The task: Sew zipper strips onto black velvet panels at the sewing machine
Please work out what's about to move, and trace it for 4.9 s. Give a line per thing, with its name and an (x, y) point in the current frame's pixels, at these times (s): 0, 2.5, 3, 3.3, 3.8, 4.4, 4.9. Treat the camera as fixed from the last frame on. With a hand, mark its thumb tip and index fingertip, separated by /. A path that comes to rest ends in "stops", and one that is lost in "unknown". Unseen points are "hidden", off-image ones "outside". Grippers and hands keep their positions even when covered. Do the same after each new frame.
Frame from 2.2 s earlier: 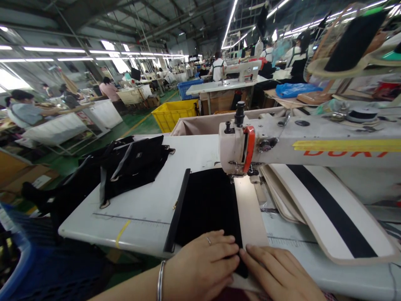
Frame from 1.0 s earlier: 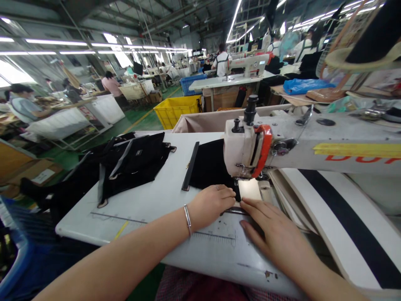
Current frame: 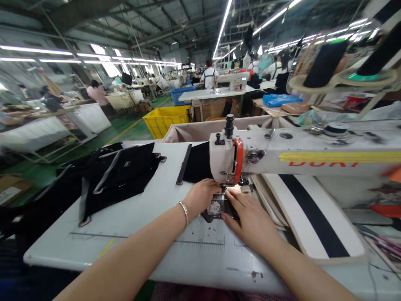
black velvet panel with zipper strip: (125, 167) (125, 167) (125, 167) (125, 167) (123, 164) (196, 264) (204, 261)
beige backing panel with striped face: (311, 213) (237, 255) (234, 249) (231, 241) (225, 235) (244, 254) (251, 261)
left hand: (217, 192)/(223, 194) (229, 227)/(233, 208) (226, 218)/(231, 204) (205, 202)/(211, 191) (123, 171)/(128, 164) (199, 198)/(192, 194) (219, 200)/(218, 195)

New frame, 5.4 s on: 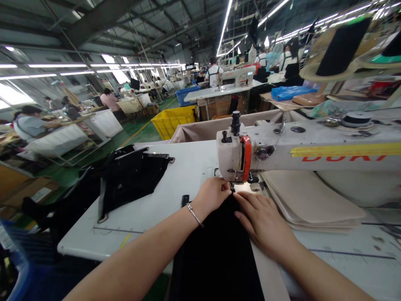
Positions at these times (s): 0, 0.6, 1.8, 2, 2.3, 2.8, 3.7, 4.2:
black velvet panel with zipper strip: (216, 255) (219, 254) (213, 242) (210, 240) (214, 255) (208, 220) (207, 186) (205, 174)
beige backing panel with striped face: (263, 255) (264, 258) (256, 239) (255, 237) (254, 233) (250, 217) (248, 203) (246, 194)
left hand: (229, 191)/(229, 194) (233, 202)/(235, 198) outside/(229, 295) outside/(235, 284) (234, 239)/(243, 219) (237, 279)/(244, 256) (230, 230)/(238, 227) (229, 210)/(237, 208)
right hand: (239, 213)/(234, 195) (239, 215)/(234, 198) (269, 284)/(246, 257) (269, 284)/(246, 258) (265, 280)/(246, 255) (256, 263)/(243, 241) (250, 248)/(241, 233) (245, 228)/(239, 212)

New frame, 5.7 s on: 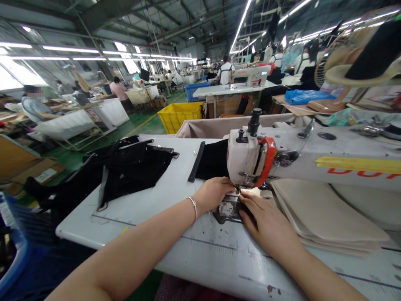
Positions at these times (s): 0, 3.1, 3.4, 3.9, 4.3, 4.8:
black velvet panel with zipper strip: (130, 164) (130, 164) (130, 164) (127, 161) (97, 153) (181, 268)
beige backing panel: (325, 211) (249, 259) (247, 255) (240, 237) (239, 243) (252, 275)
left hand: (229, 192)/(236, 194) (240, 219)/(246, 203) (241, 220)/(247, 204) (152, 173)/(152, 172) (46, 112)/(27, 82) (208, 196)/(217, 195)

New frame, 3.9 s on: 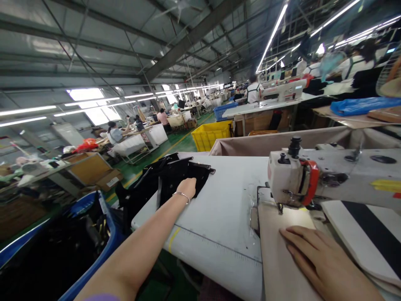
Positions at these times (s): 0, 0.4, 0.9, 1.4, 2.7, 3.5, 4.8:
black velvet panel with zipper strip: (179, 174) (168, 168) (235, 270) (214, 228) (267, 272) (262, 252) (259, 228)
beige backing panel: (288, 259) (289, 265) (307, 300) (306, 295) (326, 300) (315, 264) (312, 258)
left hand: (195, 186)/(194, 185) (153, 144)/(148, 129) (251, 210)/(258, 211) (221, 167)/(220, 164) (279, 231)/(284, 223) outside outside
right hand: (289, 252)/(280, 233) (291, 252)/(282, 232) (294, 249)/(282, 232) (293, 246)/(285, 227) (292, 244)/(285, 223) outside/(308, 299) outside/(301, 296)

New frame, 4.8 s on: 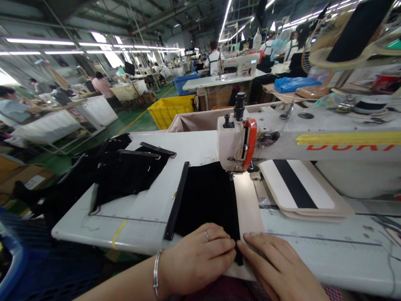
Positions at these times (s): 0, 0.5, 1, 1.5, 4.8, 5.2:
black velvet panel with zipper strip: (206, 201) (206, 189) (205, 175) (205, 162) (197, 131) (197, 131)
beige backing panel: (249, 213) (247, 203) (244, 191) (243, 183) (215, 131) (215, 131)
beige backing panel with striped face: (294, 184) (294, 184) (294, 184) (294, 184) (242, 232) (235, 222)
left hand: (228, 262)/(236, 255) (227, 247)/(237, 243) (227, 218)/(234, 217) (224, 197)/(231, 197) (227, 197)/(235, 189) (145, 160)/(155, 153)
right hand: (259, 266)/(240, 245) (258, 254)/(241, 235) (250, 234)/(236, 215) (241, 213)/(235, 198) unknown

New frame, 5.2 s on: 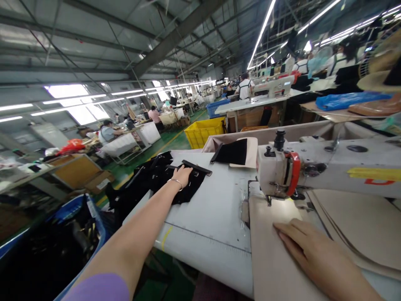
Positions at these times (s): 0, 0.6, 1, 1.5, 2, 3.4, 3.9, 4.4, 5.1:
black velvet panel with zipper strip: (174, 182) (196, 219) (220, 260) (243, 265) (254, 264) (249, 238) (249, 240) (245, 224) (244, 196)
beige backing panel with striped face: (279, 253) (281, 265) (290, 279) (308, 284) (312, 285) (299, 245) (302, 253) (295, 236) (290, 220)
right hand: (286, 240)/(277, 229) (281, 237)/(272, 221) (283, 235)/(272, 218) (283, 233)/(273, 217) (280, 231)/(273, 211) (308, 295)/(285, 263) outside/(292, 287) (306, 300)/(286, 270) (297, 274)/(283, 248)

